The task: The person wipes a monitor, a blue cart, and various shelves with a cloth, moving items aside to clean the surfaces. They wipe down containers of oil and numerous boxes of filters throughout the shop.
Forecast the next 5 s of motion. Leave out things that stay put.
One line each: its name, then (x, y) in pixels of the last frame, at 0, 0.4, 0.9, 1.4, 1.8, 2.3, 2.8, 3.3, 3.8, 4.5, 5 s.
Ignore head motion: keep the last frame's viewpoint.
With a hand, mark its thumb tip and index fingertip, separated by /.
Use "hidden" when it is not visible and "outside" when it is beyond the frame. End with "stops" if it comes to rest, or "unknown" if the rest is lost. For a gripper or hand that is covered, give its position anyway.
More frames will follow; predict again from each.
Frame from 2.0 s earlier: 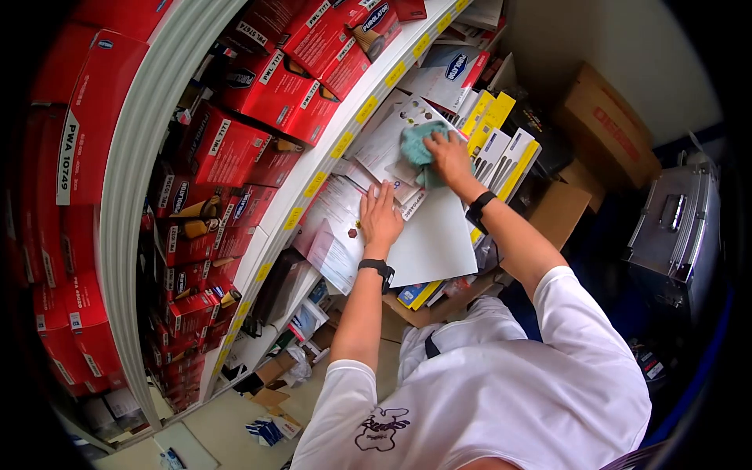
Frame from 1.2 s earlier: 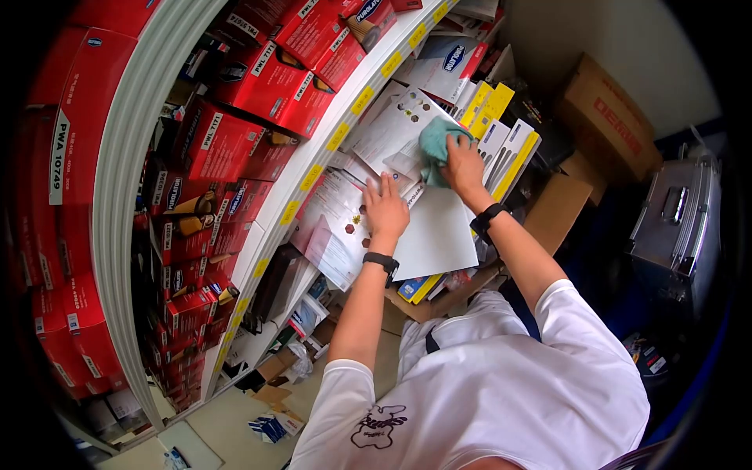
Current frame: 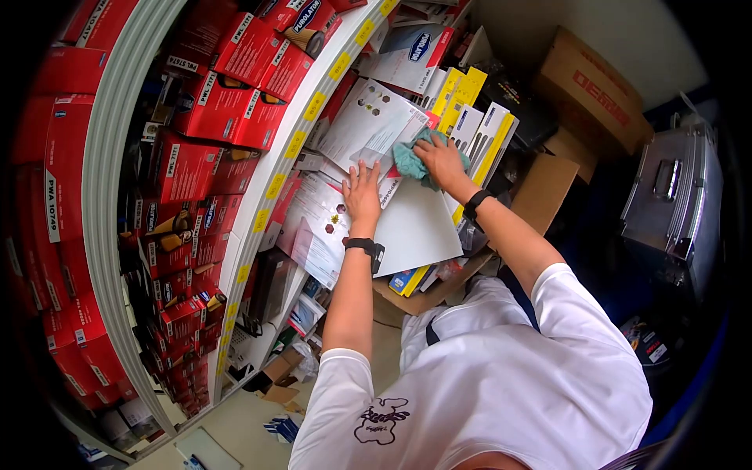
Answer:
teal cleaning cloth: (417, 160) (418, 153) (373, 167) (267, 230) (242, 249) (257, 211) (285, 158) (327, 83) (358, 38) (375, 18) (340, 77)
left hand: (376, 186)/(376, 160) (375, 186)/(374, 160) (357, 208)/(356, 195) (286, 261)/(277, 254) (254, 274)/(238, 275) (268, 235)/(249, 223) (282, 215)/(266, 189) (279, 211)/(270, 191) (275, 213)/(273, 196) (274, 212)/(274, 198) (278, 213)/(280, 201)
right hand: (427, 160)/(418, 152) (435, 166)/(423, 151) (395, 190)/(381, 151) (300, 239)/(253, 231) (269, 255)/(232, 251) (271, 208)/(249, 206) (308, 145)/(277, 140) (351, 79)/(319, 62) (385, 31)/(355, 13) (398, 17)/outside (360, 78)/(329, 46)

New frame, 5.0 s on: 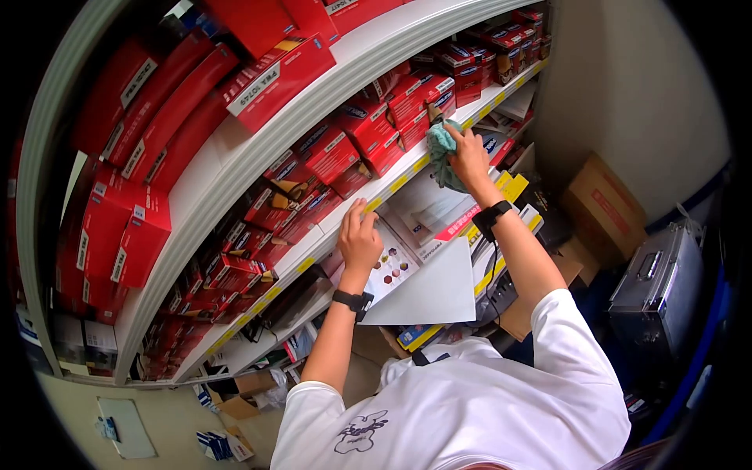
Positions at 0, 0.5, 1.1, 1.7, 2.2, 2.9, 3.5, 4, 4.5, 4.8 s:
teal cleaning cloth: (443, 150) (396, 189) (340, 234) (293, 263) (322, 242) (370, 199) (399, 181) (435, 155) (457, 133) (462, 125)
left hand: (367, 225)/(373, 217) (351, 247)/(353, 233) (319, 269)/(320, 257) (300, 284)/(298, 277) (322, 262)/(318, 253) (370, 218)/(369, 207) (400, 196)/(398, 184) (431, 167)/(433, 153) (453, 144)/(457, 131) (456, 139)/(462, 126)
right hand: (454, 156)/(445, 126) (406, 199)/(396, 166) (351, 245)/(338, 215) (305, 278)/(293, 258) (335, 258)/(319, 235) (383, 218)/(365, 195) (410, 194)/(394, 170) (442, 169)/(429, 141) (463, 149)/(454, 122) (465, 145)/(459, 118)

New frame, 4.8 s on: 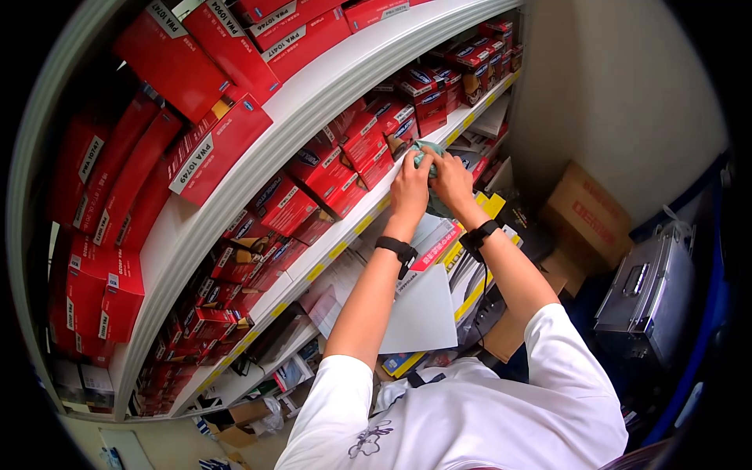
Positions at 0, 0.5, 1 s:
teal cleaning cloth: (428, 156) (418, 167) (378, 208)
left hand: (421, 172)/(427, 158) (415, 184)/(417, 165) (374, 227)/(372, 208)
right hand: (432, 176)/(424, 149) (419, 181)/(415, 156) (382, 220)/(374, 195)

